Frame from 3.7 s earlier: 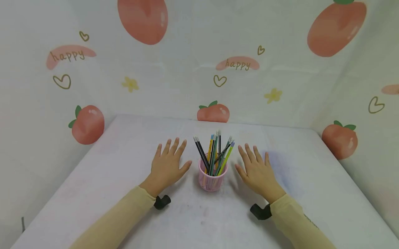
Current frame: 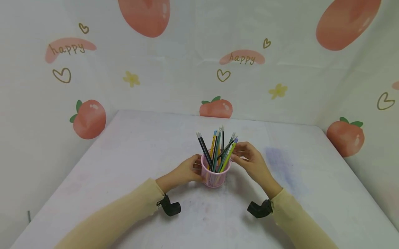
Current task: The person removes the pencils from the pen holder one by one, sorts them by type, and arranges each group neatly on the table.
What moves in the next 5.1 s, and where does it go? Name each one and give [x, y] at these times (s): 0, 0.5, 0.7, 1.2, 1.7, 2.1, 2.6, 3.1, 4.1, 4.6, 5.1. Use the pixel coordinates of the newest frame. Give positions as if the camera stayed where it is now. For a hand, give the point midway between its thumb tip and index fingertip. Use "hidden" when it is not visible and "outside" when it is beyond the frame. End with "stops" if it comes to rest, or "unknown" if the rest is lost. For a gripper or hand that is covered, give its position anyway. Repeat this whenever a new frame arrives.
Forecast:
lime green pencil: [228, 158] [228, 158] [227, 158] [227, 158] [227, 158] [234, 152] [262, 129] [250, 152] [239, 163] stops
right hand: [231, 153] [229, 153] [229, 154] [229, 155] [229, 154] [236, 147] [269, 118] [252, 137] [236, 151] stops

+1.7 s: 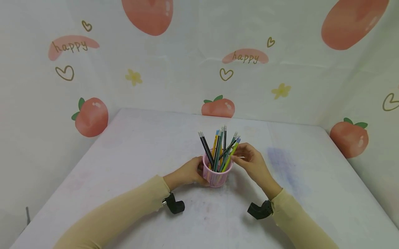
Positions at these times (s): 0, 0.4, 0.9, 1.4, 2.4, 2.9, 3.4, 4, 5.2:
lime green pencil: [229, 158] [236, 152] [265, 130] [252, 152] [240, 163] stops
right hand: [231, 154] [239, 147] [273, 118] [254, 137] [238, 151] [238, 152] [239, 151] [246, 141] [240, 136]

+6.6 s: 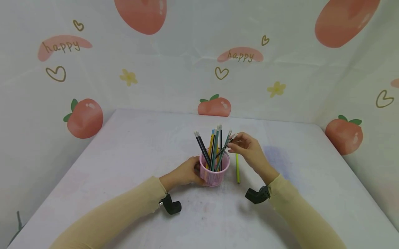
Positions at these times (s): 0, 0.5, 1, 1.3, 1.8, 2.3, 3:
black striped pencil: [221, 151] [229, 143] [242, 131] [253, 128] [251, 146] [248, 160] [244, 164]
right hand: [229, 145] [240, 133] [256, 114] [266, 108] [256, 124] [247, 140] [242, 146]

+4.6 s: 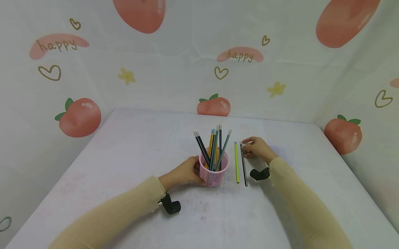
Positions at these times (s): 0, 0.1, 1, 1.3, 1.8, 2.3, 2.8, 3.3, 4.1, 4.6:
black striped pencil: [212, 156] [212, 156] [212, 156] [212, 156] [212, 156] [211, 156] [207, 155] [206, 155] [223, 141] [250, 127]
right hand: [241, 146] [241, 146] [241, 126] [232, 130] [218, 138] [212, 142] [206, 147] [204, 150] [224, 132] [256, 116]

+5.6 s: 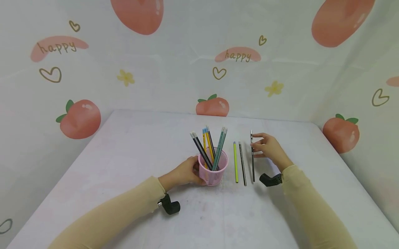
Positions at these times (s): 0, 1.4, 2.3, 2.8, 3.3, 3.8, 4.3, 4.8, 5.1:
right hand: [251, 140] [245, 150] [245, 150] [247, 142] [228, 133] [205, 142] [198, 144] [198, 149] [198, 149]

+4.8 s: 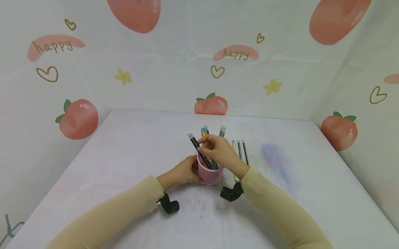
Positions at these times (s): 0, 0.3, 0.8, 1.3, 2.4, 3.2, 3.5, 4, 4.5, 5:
black striped pencil: [203, 152] [203, 153] [208, 151] [219, 134] [255, 139] [256, 160] [254, 161] stops
right hand: [196, 148] [197, 148] [204, 142] [221, 123] [256, 120] [251, 143] [250, 146] stops

